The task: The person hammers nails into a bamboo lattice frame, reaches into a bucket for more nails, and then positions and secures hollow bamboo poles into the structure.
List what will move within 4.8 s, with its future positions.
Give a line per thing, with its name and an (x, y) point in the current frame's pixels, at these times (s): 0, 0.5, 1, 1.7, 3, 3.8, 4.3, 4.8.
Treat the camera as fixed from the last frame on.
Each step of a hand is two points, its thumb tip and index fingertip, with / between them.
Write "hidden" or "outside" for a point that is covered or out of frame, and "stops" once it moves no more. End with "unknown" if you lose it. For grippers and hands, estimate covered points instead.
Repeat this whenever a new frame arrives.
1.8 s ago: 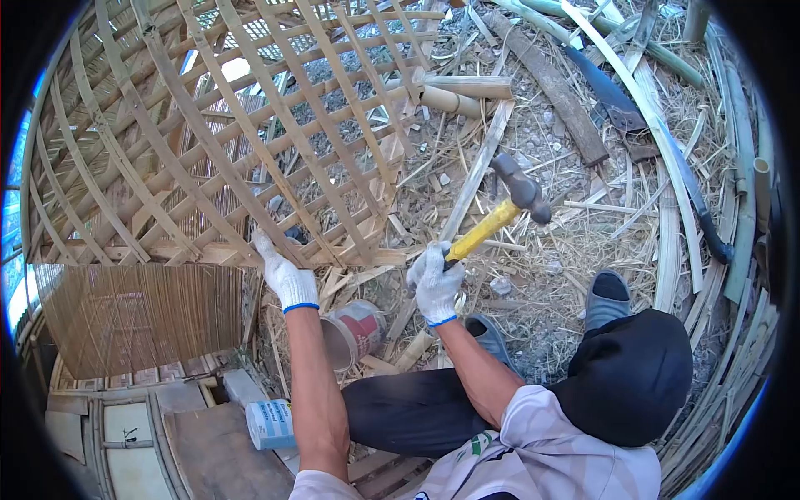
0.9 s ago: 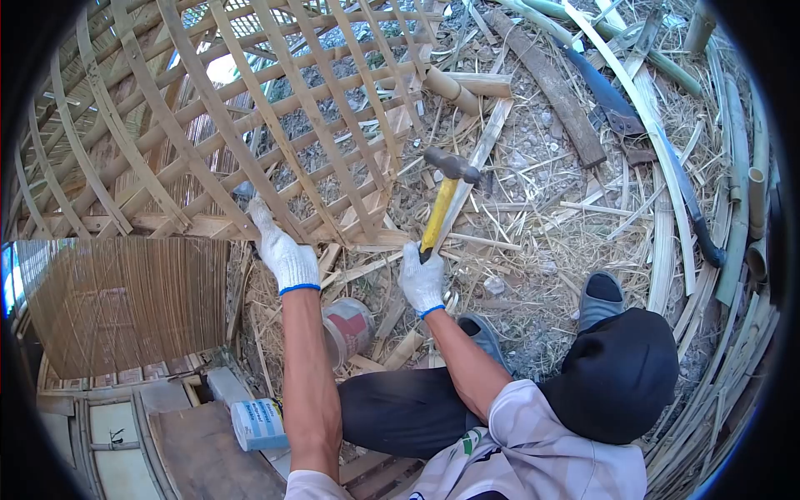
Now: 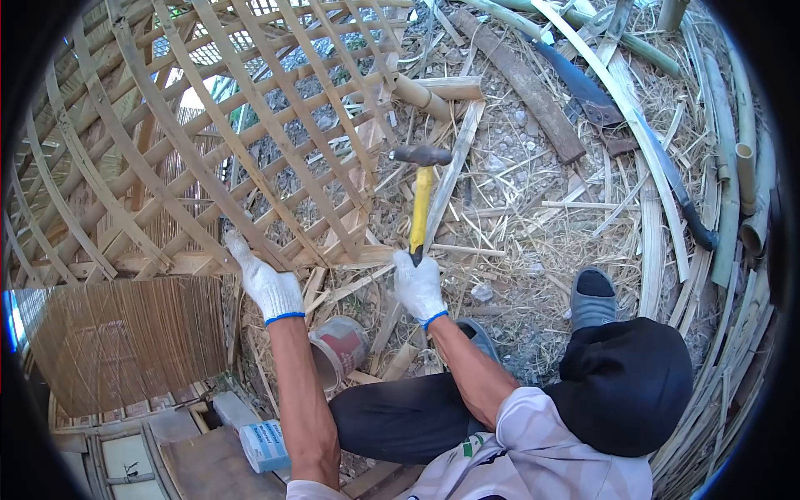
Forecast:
yellow-handled hammer: (422, 200) (497, 196) (551, 233) (428, 198) (571, 236) (427, 199) (432, 234) (443, 209)
right hand: (396, 253)/(404, 268) (415, 235)/(413, 255) (460, 221)/(453, 243) (412, 254)/(418, 267) (494, 212)/(480, 235) (401, 254)/(402, 271) (423, 277)/(424, 289) (440, 263)/(454, 238)

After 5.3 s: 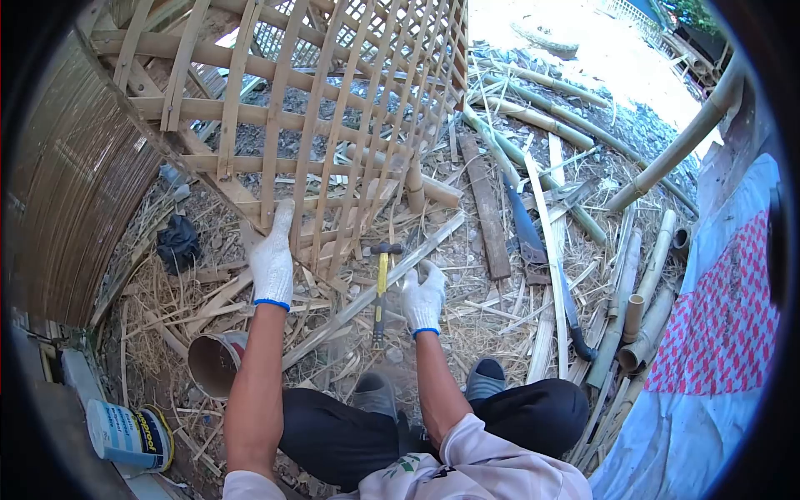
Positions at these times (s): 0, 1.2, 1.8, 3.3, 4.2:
left hand: (287, 205)/(265, 204) (276, 249)/(270, 240) (242, 245)/(220, 256) (265, 226)/(241, 218) (252, 238)/(236, 232)
right hand: (412, 271)/(425, 263) (407, 194)/(400, 196) (408, 189)/(397, 197) (634, 294)/(644, 289) (626, 309)/(643, 303)

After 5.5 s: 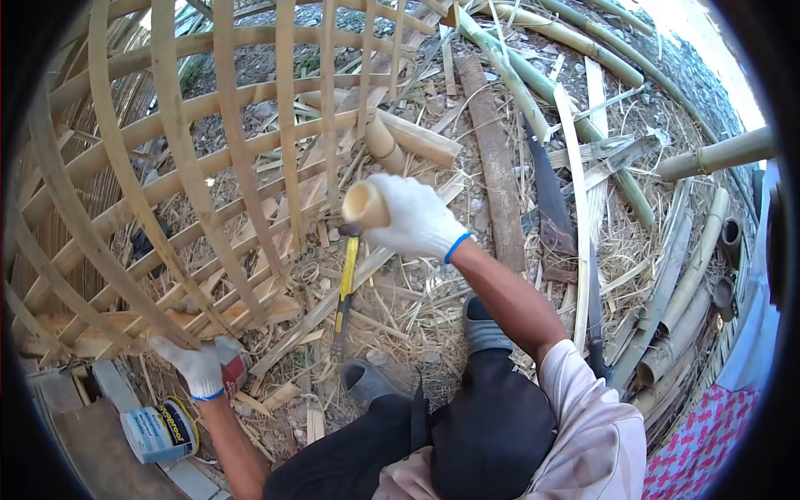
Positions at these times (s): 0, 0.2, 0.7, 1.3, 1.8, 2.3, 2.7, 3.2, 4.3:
short hollow bamboo tube: (371, 207) (469, 81) (476, 60) (466, 29) (468, 32) (471, 33) (476, 40) stops
left hand: (189, 326)/(158, 316) (161, 338)/(160, 315) (204, 353)/(151, 368) (183, 353)/(153, 373) (178, 346)/(159, 363) (204, 354)/(148, 364) (178, 349)/(159, 351) (155, 335)/(166, 308) (361, 376)/(337, 341)
right hand: (371, 228)/(375, 190) (453, 81)/(480, 66) (453, 40)/(450, 16) (453, 31)/(463, 13) (456, 28)/(470, 12) (471, 46)/(492, 27) (403, 180)/(403, 166) (331, 197)/(329, 188) (335, 194)/(316, 183)

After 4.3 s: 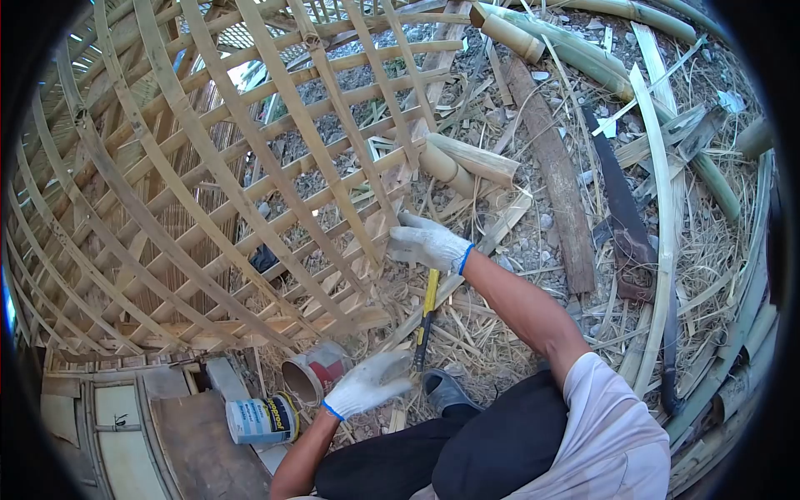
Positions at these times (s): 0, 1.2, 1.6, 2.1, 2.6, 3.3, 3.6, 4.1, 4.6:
yellow-handled hammer: (431, 291) (431, 291) (431, 291) (431, 291) (431, 291) (452, 286) (476, 286) (477, 288) (503, 253)
left hand: (410, 384)/(402, 353) (429, 250)/(434, 224) (453, 340)/(457, 326) (333, 364)/(339, 376) (292, 366)/(302, 362) (329, 362)/(336, 363) (332, 365)/(337, 367) (284, 373)/(284, 372) (275, 374)/(280, 372)
right hand: (395, 231)/(386, 219) (412, 240)/(398, 237) (486, 304)/(482, 296) (503, 287)/(503, 277) (415, 330)/(416, 318) (440, 316)/(452, 281) (473, 318)/(471, 289) (474, 327)/(472, 297) (514, 289)/(508, 271)

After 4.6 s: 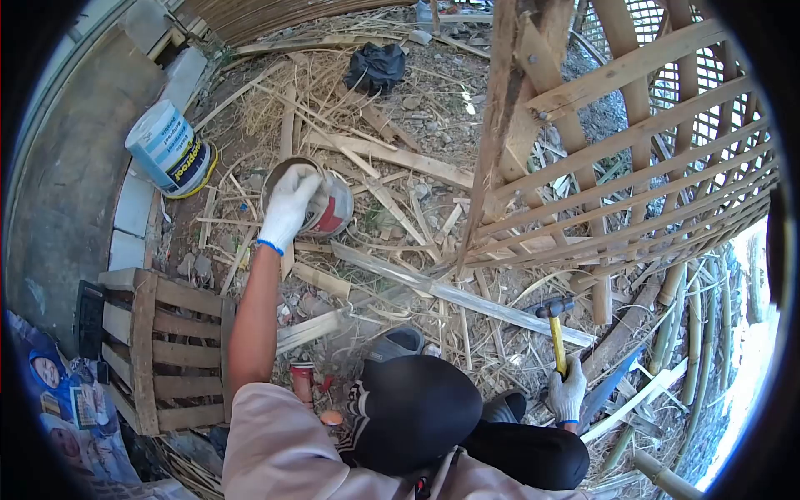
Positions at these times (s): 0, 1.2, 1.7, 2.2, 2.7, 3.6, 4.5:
yellow-handled hammer: (559, 344) (515, 426) (500, 420) (499, 424) (497, 426) (520, 429) (527, 422)
left hand: (315, 176)/(318, 178) (316, 202)/(313, 202) (310, 193)/(310, 196) (317, 204)/(315, 201) (317, 204)/(315, 201) (324, 199)/(319, 197) (314, 191)/(313, 192)
right hand: (559, 377)/(566, 365) (489, 451)/(494, 445) (479, 443)/(484, 439) (482, 440)/(487, 437) (476, 442)/(482, 440) (495, 449)/(500, 444) (505, 448)/(508, 443)

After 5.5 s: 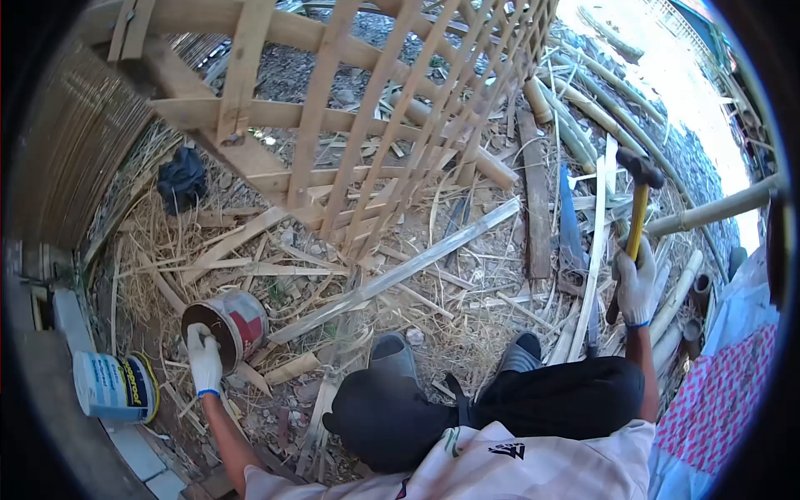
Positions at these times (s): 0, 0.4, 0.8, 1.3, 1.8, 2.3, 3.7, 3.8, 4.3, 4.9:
yellow-handled hammer: (638, 222) (595, 176) (498, 247) (494, 230) (477, 216) (473, 218) (470, 212) (468, 211) (497, 216) (475, 209)
left hand: (207, 337)/(206, 328) (251, 295)/(239, 275) (552, 159)/(554, 153) (483, 168)/(485, 168) (475, 169)/(479, 167) (470, 169)/(472, 166) stops
right hand: (622, 251)/(620, 242) (633, 110)/(616, 113) (489, 246)/(479, 245) (490, 231)/(475, 233) (480, 223)/(457, 228) (477, 225)/(456, 225) (471, 220)/(449, 224) (470, 221)/(449, 225) (499, 221)/(479, 222) (476, 221)/(458, 225)

